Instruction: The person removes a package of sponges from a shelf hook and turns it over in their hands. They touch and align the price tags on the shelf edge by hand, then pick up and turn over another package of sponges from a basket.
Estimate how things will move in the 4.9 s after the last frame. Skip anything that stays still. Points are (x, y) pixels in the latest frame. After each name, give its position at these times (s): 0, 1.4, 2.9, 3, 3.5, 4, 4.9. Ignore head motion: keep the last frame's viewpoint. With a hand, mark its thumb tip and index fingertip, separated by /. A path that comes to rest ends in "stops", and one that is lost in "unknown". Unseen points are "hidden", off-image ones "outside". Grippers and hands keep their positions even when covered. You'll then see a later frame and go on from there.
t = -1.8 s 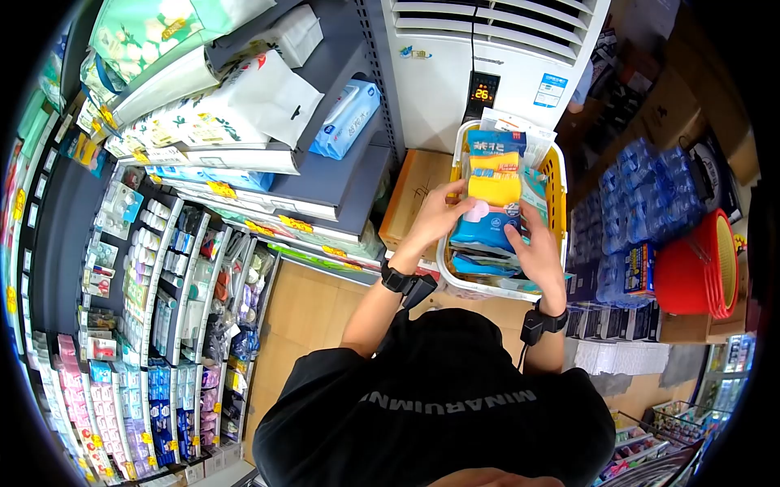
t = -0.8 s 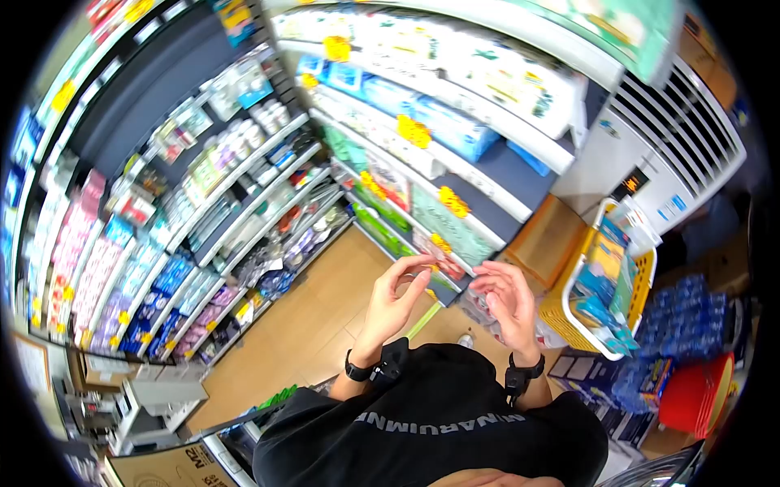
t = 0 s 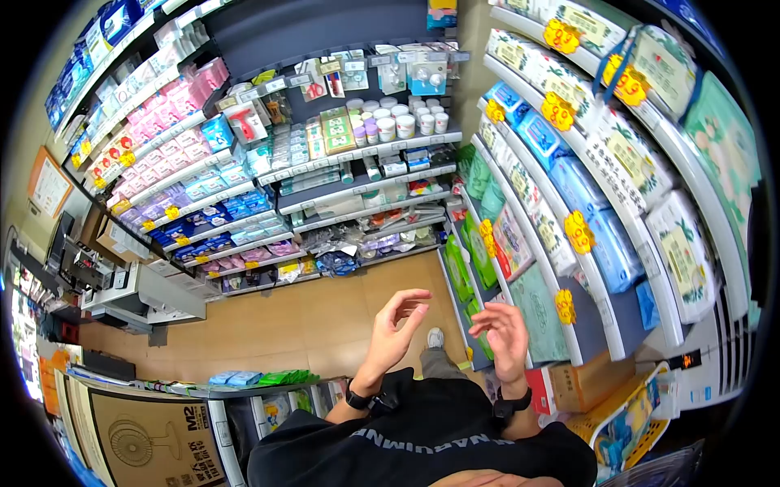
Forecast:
blue and yellow sponge package: (442, 9) (442, 9) outside outside outside outside (460, 28)
left hand: (423, 310)/(426, 295) (453, 120)/(450, 113) (443, 9)/(436, 8) (443, 8)/(437, 7) (447, 3)/(443, 4) (452, 0)/(452, 4) (442, 41)/(444, 44)
right hand: (488, 333)/(489, 304) (508, 172)/(504, 160) (483, 109)/(487, 95) (482, 109)/(485, 95) (480, 111)/(481, 96) (483, 113)/(483, 98) (492, 124)/(489, 109)

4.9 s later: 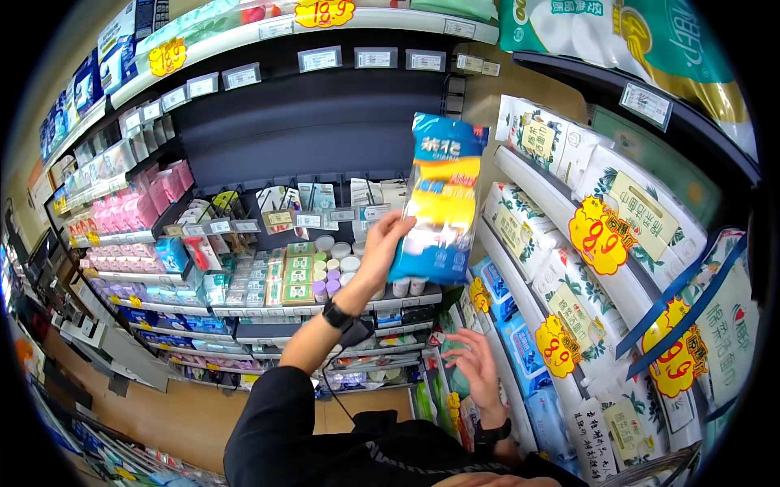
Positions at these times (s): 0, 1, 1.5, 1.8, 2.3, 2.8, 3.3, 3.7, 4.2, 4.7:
blue and yellow sponge package: (441, 201) (356, 410) (325, 429) (278, 444) (219, 475) (216, 486) outside outside outside outside
left hand: (412, 219)/(417, 218) (353, 426)/(350, 410) (329, 437)/(325, 418) (296, 450)/(289, 427) (259, 473)/(254, 450) (252, 486)/(248, 462) (238, 476)/(250, 471) (241, 483)/(247, 472) outside/(271, 471) outside/(262, 461)
right hand: (457, 361)/(461, 329) (411, 440)/(413, 413) (388, 453)/(391, 429) (355, 467)/(359, 443) outside/(317, 467) outside/(310, 484) outside outside outside/(299, 478) outside/(289, 479)

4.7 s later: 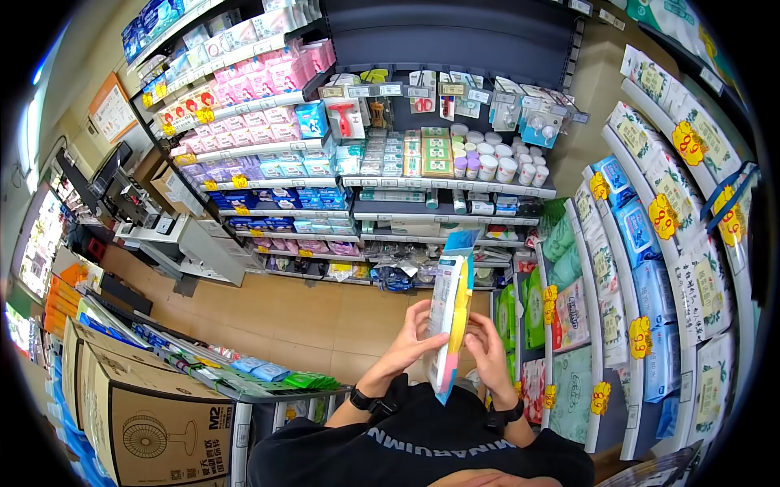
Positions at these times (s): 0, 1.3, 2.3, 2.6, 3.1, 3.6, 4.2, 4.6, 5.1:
blue and yellow sponge package: (452, 314) (460, 310) (459, 306) (458, 305) (459, 306) (457, 308) (451, 329) (455, 335) (462, 315)
right hand: (462, 340)/(465, 316) (485, 329)/(490, 312) unknown

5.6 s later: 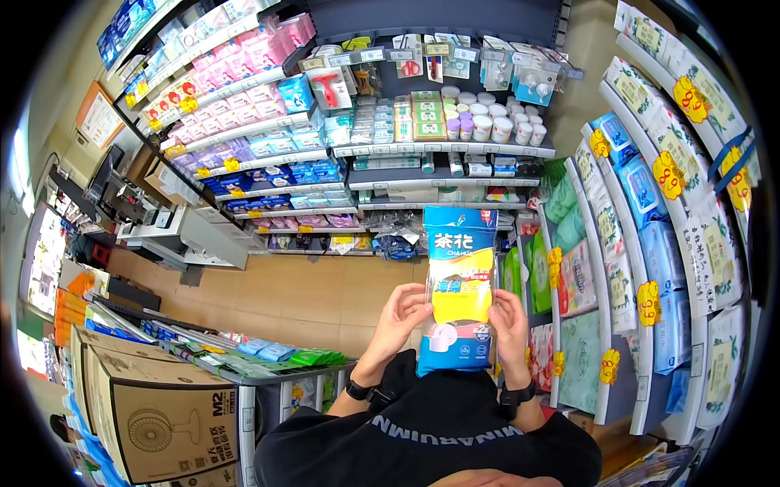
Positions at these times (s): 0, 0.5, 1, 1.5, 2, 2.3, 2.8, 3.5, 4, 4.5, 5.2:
blue and yellow sponge package: (459, 290) (478, 305) (555, 369) (594, 476) outside outside outside outside outside outside hidden
left hand: (430, 309)/(425, 287) (455, 324)/(453, 302) (539, 384)/(546, 362) outside/(599, 474) outside outside outside outside outside (561, 460)/(573, 448) (430, 343)/(439, 327)
right hand: (489, 309)/(494, 292) (509, 333)/(517, 315) (570, 413)/(587, 397) outside outside unknown

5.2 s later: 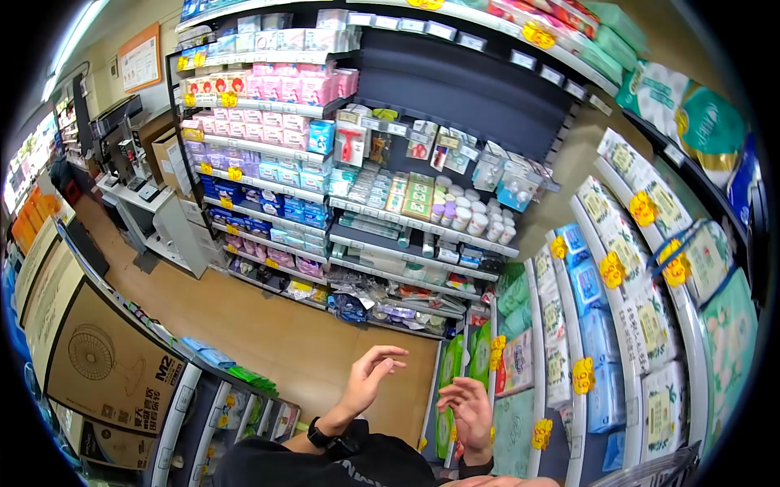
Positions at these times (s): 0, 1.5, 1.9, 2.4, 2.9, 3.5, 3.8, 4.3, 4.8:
left hand: (391, 361)/(401, 350) (421, 235)/(425, 234) (396, 222)/(400, 221) (357, 171)/(360, 169) (334, 79)/(334, 66) (350, 47)/(348, 25) stops
right hand: (459, 406)/(457, 379) (462, 259)/(457, 249) (443, 237)/(437, 229) (405, 185)/(404, 176) (367, 77)/(369, 58) (359, 47)/(358, 24) (359, 50)/(359, 27) stops

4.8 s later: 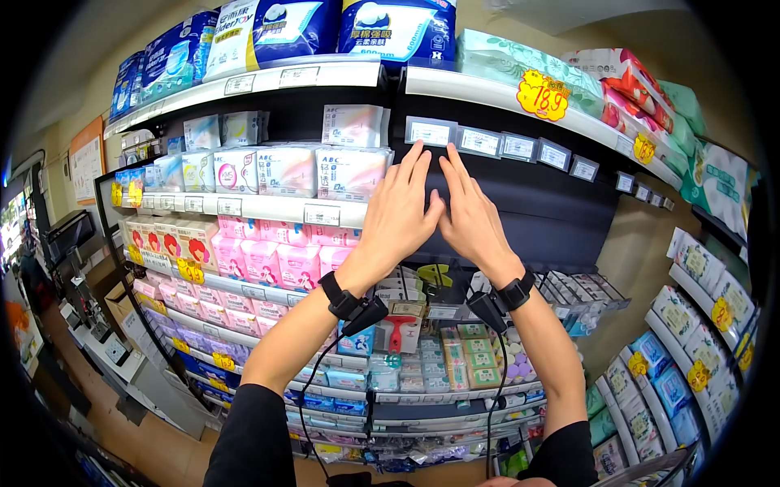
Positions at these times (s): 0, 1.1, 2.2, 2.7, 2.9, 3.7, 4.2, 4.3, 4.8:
left hand: (433, 195)/(426, 153) (479, 208)/(477, 167) (521, 210)/(520, 172) (519, 211)/(521, 173) (518, 210)/(519, 173) (554, 211)/(556, 175) (560, 215)/(562, 180) (559, 214)/(560, 180) (557, 217)/(557, 185)
right hand: (447, 202)/(448, 160) (481, 210)/(486, 176) (519, 210)/(527, 176) (516, 212)/(523, 178) (515, 212)/(523, 180) (556, 212)/(564, 186) (560, 213)/(565, 191) stops

